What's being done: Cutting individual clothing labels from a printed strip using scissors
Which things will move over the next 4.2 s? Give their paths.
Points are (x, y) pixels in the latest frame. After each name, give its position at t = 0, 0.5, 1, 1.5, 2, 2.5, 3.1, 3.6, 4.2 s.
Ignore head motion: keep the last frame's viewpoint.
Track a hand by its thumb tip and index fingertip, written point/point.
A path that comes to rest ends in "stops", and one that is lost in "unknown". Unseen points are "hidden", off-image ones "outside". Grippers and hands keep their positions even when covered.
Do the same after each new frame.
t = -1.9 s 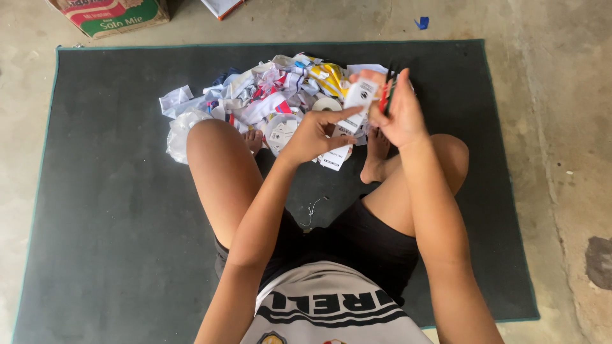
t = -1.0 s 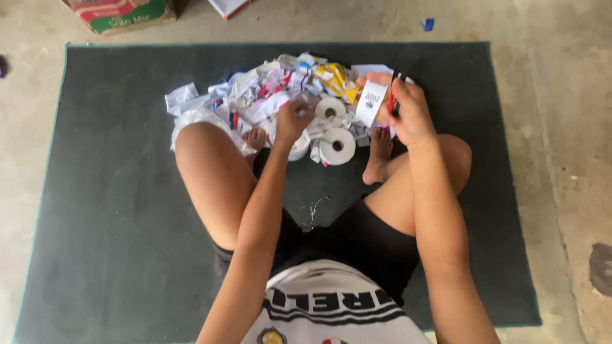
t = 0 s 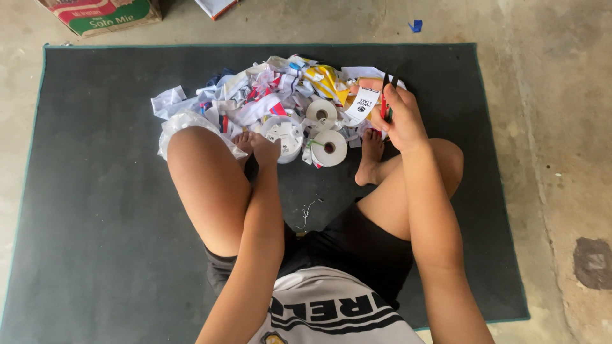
red and green thread snips: (386, 98) (362, 107) (367, 107) (369, 106) (389, 91) (377, 97) (360, 74) (367, 82) (343, 97)
white printed label strip: (361, 105) (341, 118) (338, 124) (340, 141) (354, 120) (346, 113) (325, 115) (321, 114) (317, 110)
left hand: (279, 136)/(255, 130) (336, 116)/(320, 73) (343, 127)/(331, 78) (347, 150)/(365, 126) (357, 146)/(378, 125) (350, 137)/(361, 115) (332, 109)/(339, 86) (327, 110)/(327, 82) (326, 114)/(321, 74)
right hand: (387, 78)/(362, 77) (357, 99)/(352, 122) (357, 93)/(357, 119) (369, 94)/(342, 102) (397, 77)/(357, 75) (382, 84)/(348, 83) (354, 61)/(344, 59) (378, 56)/(356, 94) (347, 87)/(356, 97)

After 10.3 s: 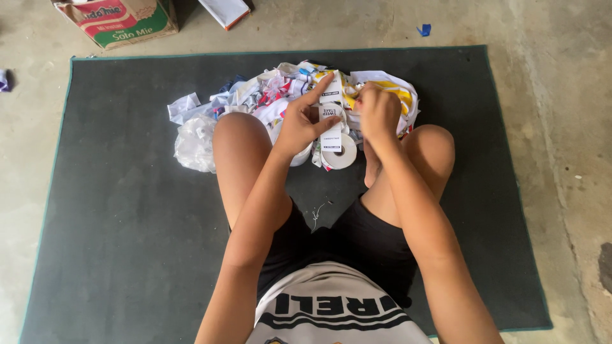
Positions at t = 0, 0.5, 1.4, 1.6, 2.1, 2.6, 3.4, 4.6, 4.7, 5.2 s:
red and green thread snips: (353, 106) (365, 92) (402, 73) (406, 67) (430, 51) (444, 57) (456, 67) (385, 82) (394, 77) (434, 68)
white printed label strip: (330, 113) (333, 116) (358, 116) (356, 113) (362, 97) (368, 88) (396, 80) (354, 102) (358, 102) (374, 124)
cut white label: hidden hidden (324, 172) (316, 173) (292, 191) (299, 166) hidden hidden hidden hidden
left hand: (336, 119)/(329, 77) (340, 123)/(335, 84) (336, 158)/(348, 149) (331, 161)/(339, 153) (303, 182)/(314, 184) (303, 148)/(317, 144) (304, 142)/(300, 127) (354, 124)/(330, 77) (361, 131)/(335, 78) (367, 147)/(372, 114)
right hand: (359, 88)/(364, 105) (367, 73)/(346, 70) (398, 58)/(373, 73) (398, 51)/(377, 66) (429, 36)/(403, 36) (411, 48)/(416, 43) (432, 57)/(434, 50) (360, 87)/(360, 81) (368, 81)/(368, 77) (404, 62)/(409, 55)

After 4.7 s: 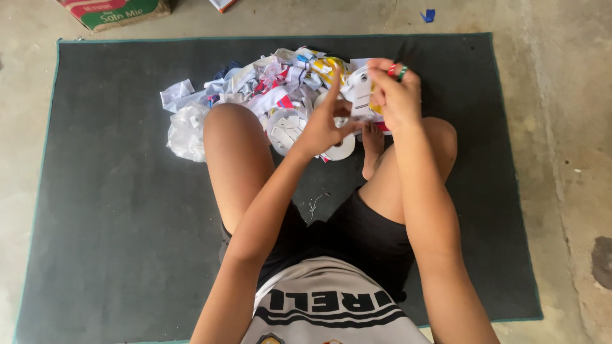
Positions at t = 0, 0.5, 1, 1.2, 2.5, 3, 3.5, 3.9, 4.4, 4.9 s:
red and green thread snips: (398, 67) (440, 57) (399, 60) (397, 64) (434, 67) (445, 62) (437, 63) (457, 51) (448, 38) (369, 83)
white printed label strip: (360, 93) (376, 116) (362, 83) (360, 85) (379, 87) (380, 89) (373, 88) (371, 87) (364, 97) (320, 99)
left hand: (362, 124)/(336, 67) (367, 140)/(374, 105) (357, 110)/(356, 107) (356, 108)/(349, 95) (359, 117)/(341, 99) (366, 126)/(356, 133) (350, 120)/(347, 122) (341, 118)/(345, 87) (340, 136)/(352, 105) (326, 109)/(315, 67)
right hand: (370, 70)/(370, 65) (409, 51)/(413, 44) (371, 61)/(372, 56) (371, 64)/(371, 60) (403, 62)/(405, 57) (418, 53)/(423, 45) (412, 51)/(417, 45) (429, 42)/(435, 35) (421, 37)/(426, 30) (376, 61)/(368, 95)

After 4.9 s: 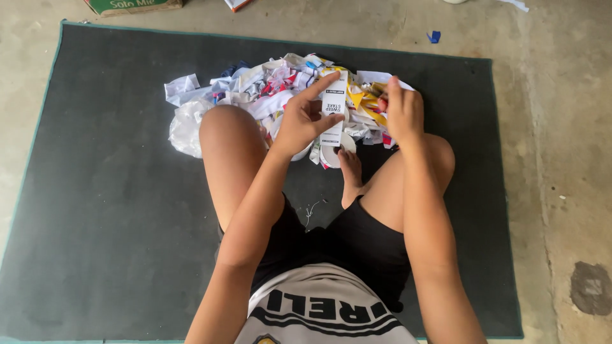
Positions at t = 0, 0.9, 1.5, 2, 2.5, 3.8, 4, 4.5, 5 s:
red and green thread snips: (381, 97) (361, 106) (360, 107) (358, 107) (358, 106) (354, 106) stops
left hand: (338, 118)/(332, 76) (349, 120)/(348, 79) (349, 122)/(348, 80) (349, 120)/(347, 76) (349, 122)/(346, 76) (353, 122)/(351, 74) stops
right hand: (390, 76)/(378, 108) (372, 90)/(371, 112) (372, 89)/(370, 112) (372, 90)/(370, 112) (371, 90)/(370, 111) stops

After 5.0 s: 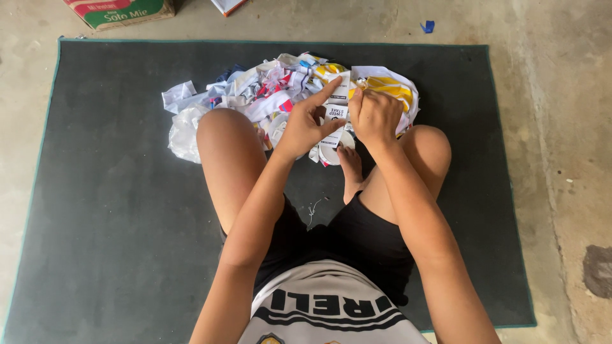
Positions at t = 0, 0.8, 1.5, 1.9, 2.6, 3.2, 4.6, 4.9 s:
red and green thread snips: (345, 103) (355, 101) (349, 101) (347, 102) (345, 102) (366, 86) (390, 77) (383, 77)
white printed label strip: (336, 111) (331, 104) (334, 106) (335, 107) (336, 110) (338, 110) (367, 86) (362, 86)
left hand: (347, 119)/(342, 71) (338, 117)/(331, 71) (340, 119)/(334, 73) (344, 119)/(338, 72) (346, 122)/(340, 71) (346, 124)/(344, 75) (286, 145)/(299, 133) (310, 132)/(301, 137)
right hand: (359, 88)/(362, 109) (373, 82)/(370, 104) (364, 84)/(365, 107) (361, 86)/(365, 107) (359, 87)/(360, 105) (345, 90)/(351, 93) (375, 76)/(379, 87) (366, 79)/(373, 90)

